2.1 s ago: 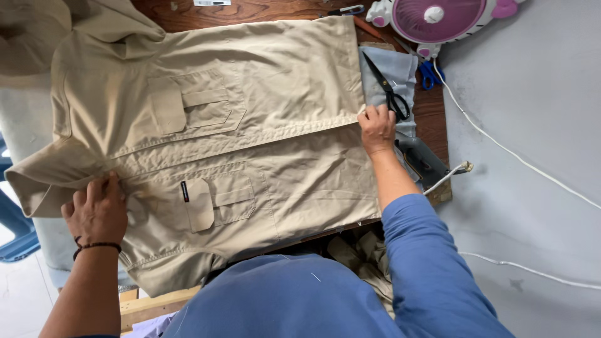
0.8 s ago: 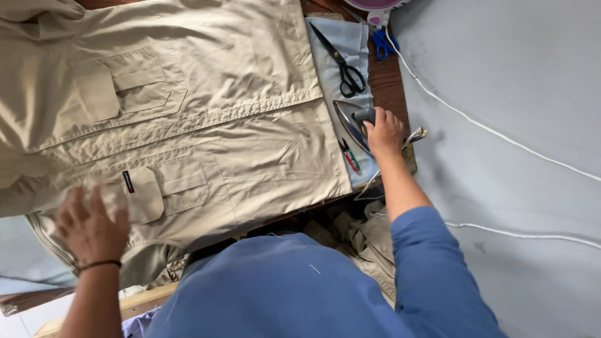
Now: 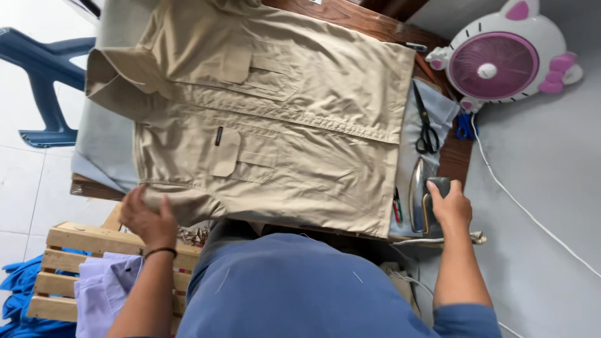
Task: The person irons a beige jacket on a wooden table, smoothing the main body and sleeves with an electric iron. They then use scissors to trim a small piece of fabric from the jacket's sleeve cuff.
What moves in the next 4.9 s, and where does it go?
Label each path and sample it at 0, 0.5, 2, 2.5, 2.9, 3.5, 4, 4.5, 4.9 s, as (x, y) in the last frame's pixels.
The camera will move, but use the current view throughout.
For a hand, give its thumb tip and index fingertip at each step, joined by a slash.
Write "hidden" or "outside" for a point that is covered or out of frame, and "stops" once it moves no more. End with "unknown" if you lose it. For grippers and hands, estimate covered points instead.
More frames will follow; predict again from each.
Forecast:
beige jacket: (263, 117) (258, 114) (265, 124) (267, 139) (267, 139) (249, 117) (230, 109) (234, 106) (237, 106)
electric iron: (427, 197) (298, 176) (379, 179) (331, 206) (324, 215) (198, 152) (130, 135) (143, 147) (154, 141)
left hand: (166, 199)/(142, 186) (155, 195)/(149, 198) (158, 212)/(149, 219) (225, 215)/(225, 206) (256, 232)/(269, 217) (153, 205)/(142, 199) (145, 191)/(145, 194) (140, 112)/(129, 115) (145, 123)/(118, 108)
right hand: (430, 185)/(448, 189) (301, 168)/(319, 173) (366, 165)/(384, 165) (322, 204)/(335, 193) (317, 207)/(330, 194) (205, 146)/(219, 131) (158, 139)/(176, 126) (183, 154)/(205, 143) (189, 150)/(208, 142)

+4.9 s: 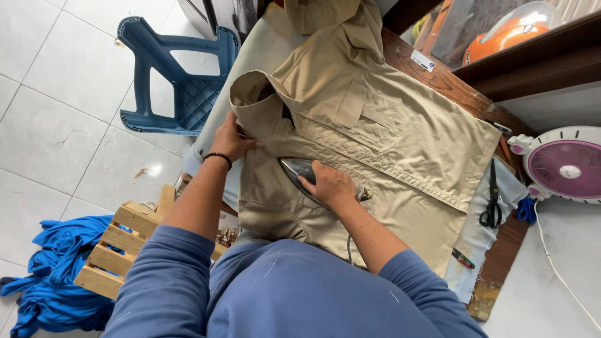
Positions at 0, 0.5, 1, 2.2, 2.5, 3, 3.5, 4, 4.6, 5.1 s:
electric iron: (305, 178) (295, 165) (301, 176) (261, 183) (263, 166) (320, 200) (322, 202) (327, 199) (328, 171) (334, 163)
left hand: (260, 143)/(240, 123) (249, 150)/(243, 150) (245, 149)/(243, 146) (242, 206)/(237, 207) (241, 204)/(238, 207) (239, 206)/(234, 206) (194, 220)/(200, 220) (277, 175)/(282, 171) (247, 164)/(245, 167) (208, 226)/(205, 234)
right hand: (301, 180)/(319, 176) (290, 165)/(307, 161) (295, 177)/(314, 172) (254, 186)/(269, 173) (258, 166)/(272, 153) (315, 202)/(334, 195) (317, 205)/(334, 196) (323, 199)/(341, 195) (324, 169)/(339, 165) (327, 154)/(342, 151)

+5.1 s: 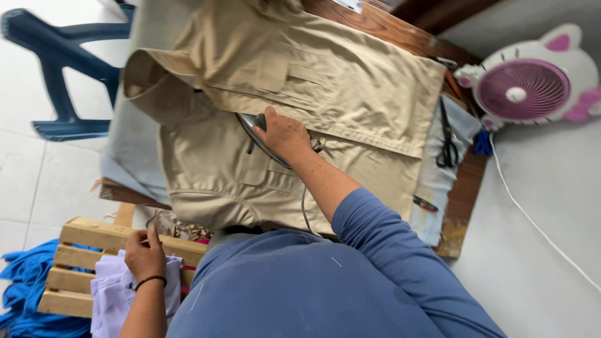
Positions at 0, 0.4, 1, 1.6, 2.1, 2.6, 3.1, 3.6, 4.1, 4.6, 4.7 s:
electric iron: (265, 136) (360, 165) (361, 179) (339, 228) (282, 222) (367, 203) (305, 173) (368, 137) (406, 117) (396, 86) (402, 78)
left hand: (152, 227)/(151, 237) (205, 239)/(192, 220) (217, 252)/(207, 245) (231, 271)/(224, 266) (235, 305)/(229, 300) (237, 279)/(231, 273) (216, 249)/(217, 250) (245, 188)/(249, 179) (258, 182)/(263, 159) (214, 92)/(212, 103) (208, 94)/(211, 104)
right hand: (254, 128)/(272, 121) (356, 153)/(373, 153) (356, 176)/(373, 171) (336, 235)/(348, 221) (284, 228)/(292, 212) (360, 200)/(377, 192) (301, 175)/(308, 150) (364, 139)/(382, 129) (401, 104)/(420, 108) (395, 73)/(410, 77) (402, 62)/(417, 68)

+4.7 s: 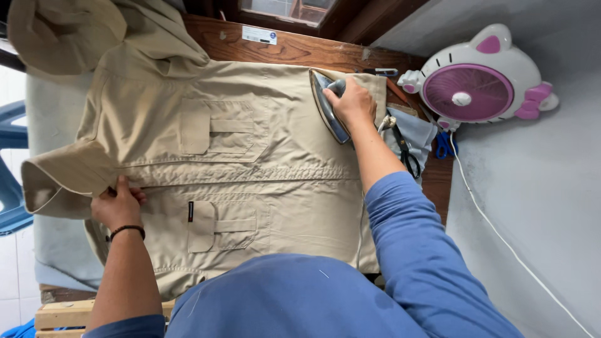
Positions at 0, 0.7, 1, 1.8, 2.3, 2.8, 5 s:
electric iron: (331, 104) (238, 175) (216, 178) (219, 189) (159, 192) (245, 186) (323, 108)
left hand: (121, 176)/(128, 184) (117, 186)/(126, 189) (118, 186)/(124, 186) (126, 186)/(125, 194) (111, 199)/(112, 205) (157, 212)/(159, 202) (109, 315)/(121, 317)
right hand: (325, 90)/(344, 91) (236, 179)/(251, 170) (211, 190)/(227, 173) (213, 193)/(232, 179) (152, 200)/(172, 185) (241, 192)/(258, 178) (316, 93)/(337, 91)

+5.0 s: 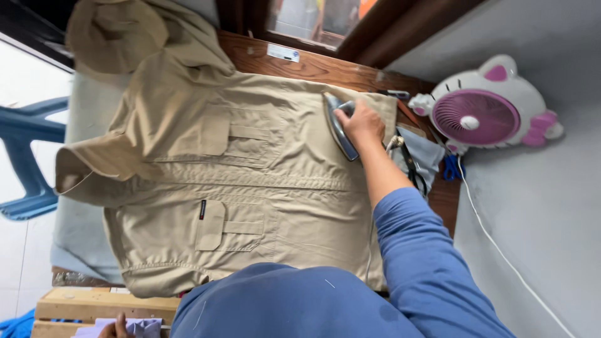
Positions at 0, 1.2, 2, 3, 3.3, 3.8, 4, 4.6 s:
beige jacket: (239, 177) (240, 180) (228, 183) (246, 181) stops
electric iron: (342, 125) (178, 136) (194, 144) (207, 124) (287, 116) (311, 114) (315, 115) (365, 151)
left hand: (121, 305)/(130, 310) (128, 186)/(106, 162) (100, 130)/(98, 130) (115, 111)/(110, 111) (200, 145)/(187, 121) (203, 149)/(191, 123) stops
right hand: (336, 111)/(355, 110) (166, 140)/(180, 123) (180, 143)/(197, 123) (196, 118)/(214, 108) (276, 105)/(298, 105) (306, 97)/(326, 103) (309, 101)/(329, 103) (362, 140)/(381, 145)

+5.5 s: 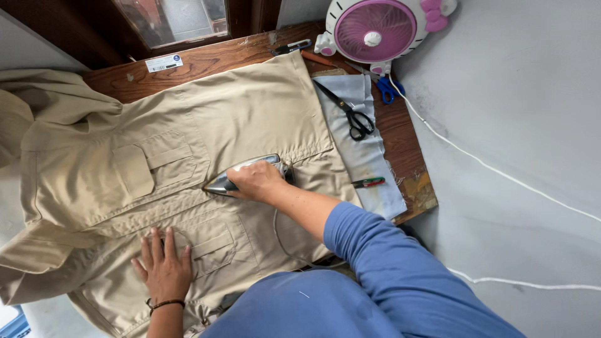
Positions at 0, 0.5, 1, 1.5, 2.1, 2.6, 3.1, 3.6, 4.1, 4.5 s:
beige jacket: (183, 202) (183, 202) (183, 202) (183, 202) (183, 202) (183, 202) (183, 202) (183, 202) (183, 202) (192, 188)
electric iron: (239, 178) (282, 143) (289, 150) (289, 150) (289, 150) (289, 150) (273, 161) (267, 164) (301, 199) (283, 185)
large black scissors: (349, 114) (349, 114) (349, 114) (345, 109) (363, 125) (398, 142) stops
left hand: (189, 249)/(170, 229) (225, 268)/(209, 246) (237, 271)/(219, 246) (236, 273)/(218, 246) (235, 272)/(216, 246) (235, 269)/(218, 244) (247, 308)/(234, 292) (245, 309)/(233, 291) (232, 218)/(226, 206) (203, 206)/(202, 188)
right hand: (228, 193)/(239, 178) (271, 135)/(289, 127) (305, 113)/(325, 110) (352, 103)/(351, 104) (367, 142)/(378, 130) (313, 139)/(319, 130) (260, 162)/(276, 147) (263, 174)/(268, 153) (297, 212)/(309, 196) (279, 194)/(293, 179)

